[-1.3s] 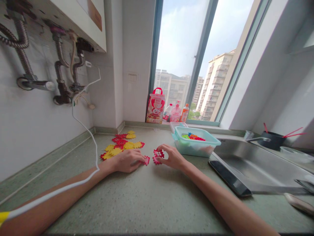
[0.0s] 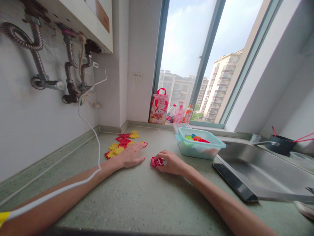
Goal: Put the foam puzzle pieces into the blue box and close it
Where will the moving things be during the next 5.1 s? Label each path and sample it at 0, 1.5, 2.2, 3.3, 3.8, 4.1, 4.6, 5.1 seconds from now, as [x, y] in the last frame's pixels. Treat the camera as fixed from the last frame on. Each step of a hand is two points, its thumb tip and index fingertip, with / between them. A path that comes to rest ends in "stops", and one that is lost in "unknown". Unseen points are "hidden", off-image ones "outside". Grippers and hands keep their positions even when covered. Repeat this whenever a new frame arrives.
red foam puzzle piece: [159, 161] [152, 161] [162, 159] [197, 137] hidden hidden hidden hidden
red foam puzzle piece: [154, 162] [149, 161] [159, 160] [196, 137] hidden hidden hidden hidden
yellow square foam puzzle piece: hidden [145, 154] [158, 155] stops
left hand: [144, 158]/[147, 146] [144, 159]/[148, 151] [112, 146]/[116, 144] [120, 143]/[119, 144] [125, 137]/[124, 137] [127, 141]/[127, 140] [127, 145]/[127, 140] [127, 145]/[125, 142]
right hand: [158, 166]/[155, 162] [152, 167]/[147, 157] [160, 162]/[157, 157] [195, 134]/[195, 131] [177, 142]/[174, 139] [177, 143]/[174, 140] [174, 146]/[170, 144] [174, 146]/[170, 145]

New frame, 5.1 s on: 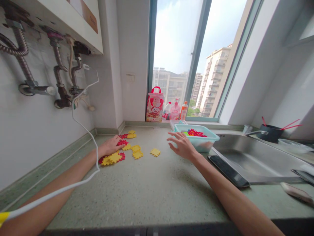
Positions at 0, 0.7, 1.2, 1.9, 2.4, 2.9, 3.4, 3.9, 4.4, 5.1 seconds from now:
red foam puzzle piece: [122, 143] [150, 163] [194, 124] hidden hidden hidden hidden hidden hidden hidden
red foam puzzle piece: hidden [120, 146] [120, 146] [123, 145] [122, 145] [145, 152] [155, 149] [192, 125] hidden hidden
red square foam puzzle piece: hidden hidden hidden hidden hidden [137, 152] [155, 169] stops
red foam puzzle piece: [124, 136] [124, 136] [124, 136] [124, 136] [124, 136] [124, 136] [124, 136] [124, 136] [123, 137] [119, 143]
left hand: [125, 146]/[123, 143] [153, 168]/[156, 164] [120, 142]/[115, 143] [122, 147]/[119, 145] [122, 148]/[118, 145] [137, 157]/[137, 149] [133, 140]/[135, 139] [121, 141]/[121, 139] [123, 143]/[125, 137] [121, 146]/[120, 140]
right hand: [170, 143]/[167, 142] [151, 164]/[146, 162] [192, 127]/[192, 125] [172, 142]/[168, 138] [163, 153]/[158, 149] [157, 156]/[154, 152] [161, 152]/[159, 151] [196, 127]/[195, 125] [174, 139]/[170, 136] [158, 172]/[153, 167]

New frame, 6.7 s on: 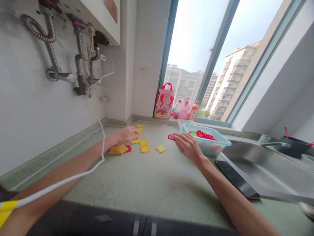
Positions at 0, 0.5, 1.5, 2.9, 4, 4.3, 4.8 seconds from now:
red foam puzzle piece: [172, 137] [194, 133] hidden hidden hidden hidden hidden
red triangular foam puzzle piece: hidden [121, 134] [149, 153] [149, 159] [155, 160] [156, 158] [157, 157]
red window-shaped foam puzzle piece: [128, 148] [128, 148] [128, 148] [128, 148] [150, 158] [152, 158] [154, 157]
red window-shaped foam puzzle piece: [110, 149] [110, 149] [110, 149] [110, 149] [148, 166] [149, 168] [148, 168]
left hand: [139, 138]/[139, 137] [124, 138]/[122, 135] [144, 150]/[144, 149] [112, 142]/[112, 137] [152, 169]/[145, 159] [152, 169]/[147, 161] [150, 155]/[150, 154]
right hand: [176, 141]/[171, 139] [193, 133]/[191, 128] [165, 155]/[159, 150] [165, 157]/[159, 154] [160, 162]/[158, 163] [159, 161]/[157, 161] [161, 159]/[159, 160]

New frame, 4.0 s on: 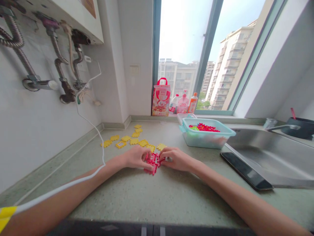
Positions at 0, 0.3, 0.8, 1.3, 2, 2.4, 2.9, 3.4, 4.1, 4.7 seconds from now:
red triangular foam puzzle piece: [157, 161] [157, 158] [159, 157] [159, 154] [161, 154] [178, 134] [211, 124] hidden hidden hidden
red window-shaped foam puzzle piece: [152, 159] [153, 159] [155, 157] [154, 157] [156, 156] [175, 137] [205, 126] hidden hidden hidden
red window-shaped foam puzzle piece: [150, 168] [151, 170] [150, 171] [150, 171] [150, 171] [150, 171] [150, 171] [151, 171] [175, 133] hidden
left hand: [154, 170]/[147, 161] [154, 171]/[149, 163] [151, 157]/[150, 154] [147, 161]/[147, 153] [148, 159]/[147, 152] [147, 155]/[146, 151] [147, 164]/[147, 155] [146, 180]/[152, 166] [144, 157]/[147, 140] [132, 144]/[132, 133]
right hand: [162, 163]/[159, 164] [161, 161]/[158, 161] [162, 159]/[160, 161] [163, 160]/[165, 159] [167, 156]/[166, 155] [184, 134]/[183, 134] [216, 122]/[216, 122] [207, 123]/[206, 121] [181, 136]/[173, 132] [190, 130]/[187, 125]

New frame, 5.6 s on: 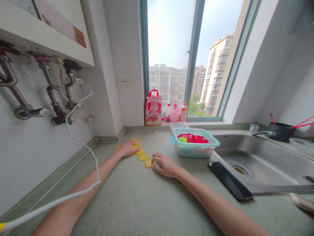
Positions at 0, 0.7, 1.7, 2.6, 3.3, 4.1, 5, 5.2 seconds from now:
yellow square foam puzzle piece: [156, 163] [159, 165] [170, 163] [163, 168] [165, 163] [168, 167] [173, 148] [184, 138]
yellow square foam puzzle piece: [148, 164] [148, 164] [148, 164] [150, 167] [153, 160] [159, 166] [165, 145] [177, 133]
yellow foam puzzle piece: hidden [117, 163] [122, 161] [121, 162] [126, 170] stops
bunch of yellow foam puzzle pieces: [136, 149] [136, 160] [138, 169] stops
left hand: [140, 149]/[138, 141] [144, 166]/[141, 153] [131, 162]/[135, 157] [120, 167]/[120, 161] [131, 178]/[134, 168] [131, 178]/[134, 168] stops
right hand: [153, 168]/[151, 165] [162, 169]/[160, 166] [170, 166]/[166, 161] [161, 173]/[161, 168] [163, 170]/[162, 161] [166, 173]/[162, 168] [177, 148]/[172, 147] [189, 140]/[186, 136]

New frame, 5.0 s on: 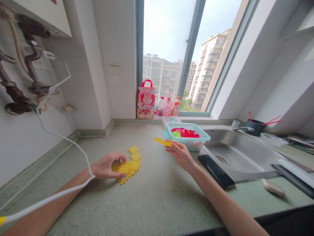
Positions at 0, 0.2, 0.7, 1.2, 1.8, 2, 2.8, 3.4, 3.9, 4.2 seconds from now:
yellow square foam puzzle piece: [167, 144] [180, 133] [193, 133] [193, 133] hidden hidden hidden hidden hidden hidden
yellow square foam puzzle piece: [159, 141] [173, 128] [185, 131] [185, 131] hidden hidden hidden hidden hidden hidden
yellow foam puzzle piece: [117, 167] [117, 166] [117, 167] [131, 171] [192, 128] [192, 132] [189, 127] [191, 133] stops
left hand: [123, 175]/[124, 165] [123, 174]/[124, 164] [124, 174]/[125, 164] [130, 179]/[131, 167] [131, 170]/[134, 160] [130, 167]/[133, 161] [127, 161]/[130, 158] [124, 158]/[127, 156] [127, 179]/[132, 155] [132, 170]/[134, 154]
right hand: [172, 144]/[166, 142] [185, 136]/[181, 132] [204, 130]/[201, 124] [147, 179]/[140, 172] [192, 132]/[188, 127] [197, 133]/[193, 129] [189, 127]/[186, 122] [194, 127]/[192, 122] [146, 160]/[142, 148] [143, 159]/[139, 154]

